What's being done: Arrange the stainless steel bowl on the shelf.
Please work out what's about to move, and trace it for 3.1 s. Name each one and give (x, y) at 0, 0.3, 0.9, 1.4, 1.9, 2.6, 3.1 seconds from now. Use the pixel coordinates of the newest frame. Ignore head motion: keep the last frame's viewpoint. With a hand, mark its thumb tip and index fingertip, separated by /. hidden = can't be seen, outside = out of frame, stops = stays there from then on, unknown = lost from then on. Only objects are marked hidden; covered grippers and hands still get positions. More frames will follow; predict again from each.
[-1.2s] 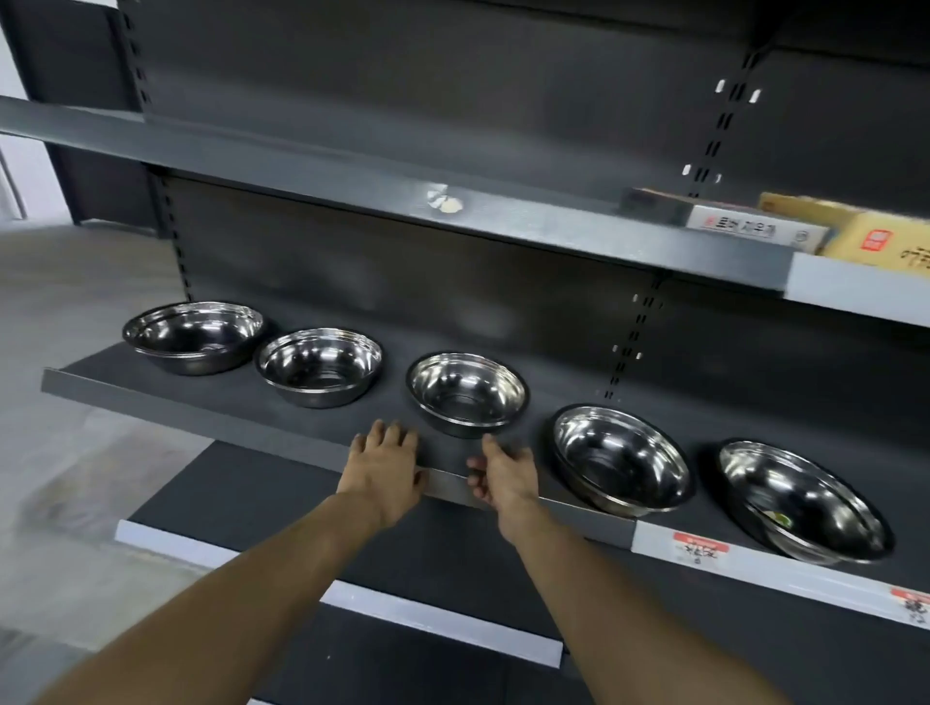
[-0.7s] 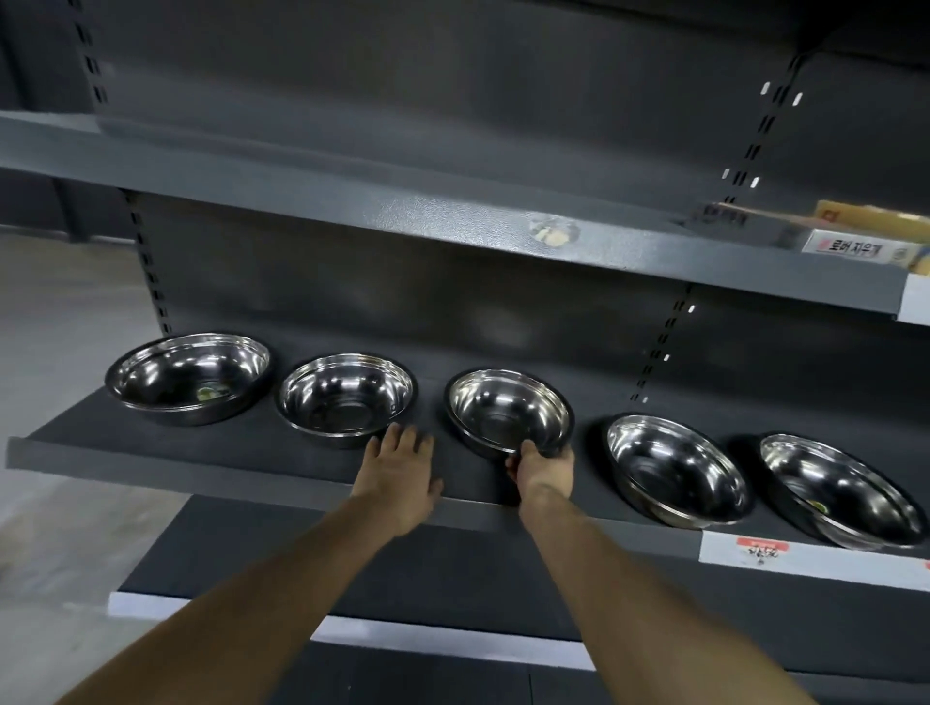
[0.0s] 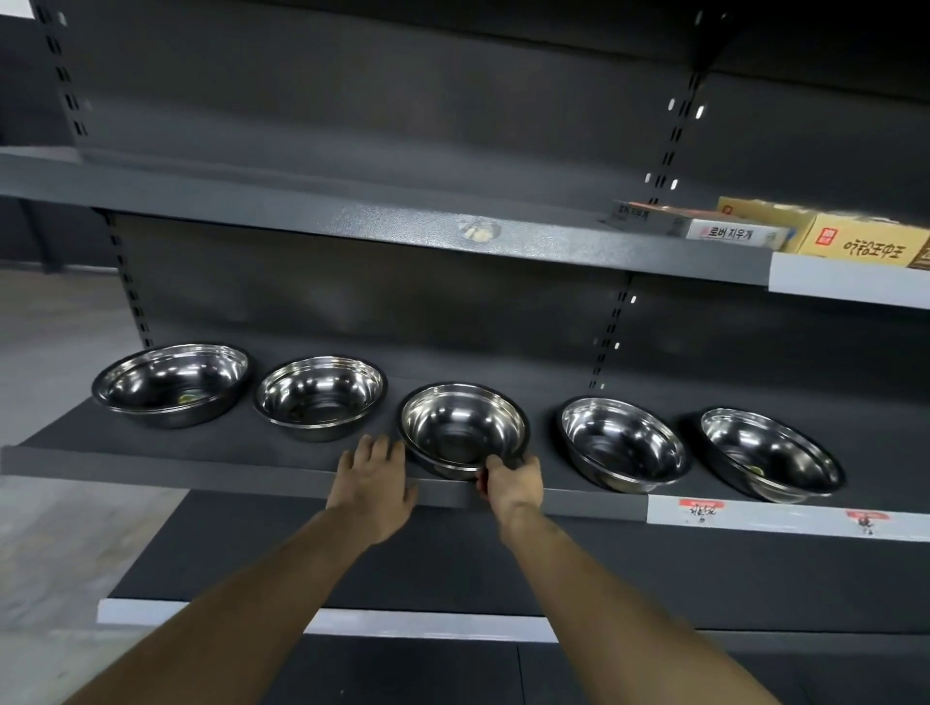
stainless steel bowl: (320, 395) (320, 395) (320, 395) (317, 392) (298, 406) stops
left hand: (414, 481)/(395, 437) (403, 491)/(383, 442) (306, 480)/(288, 429) (218, 432)/(210, 388) (228, 439)/(226, 395) (136, 488)/(128, 440) (51, 467)/(50, 414)
right hand: (491, 459)/(502, 454) (500, 452)/(520, 466) (368, 456)/(369, 463) (315, 416)/(365, 409) (316, 438)/(341, 424) (220, 431)/(229, 435) (133, 420)/(149, 428)

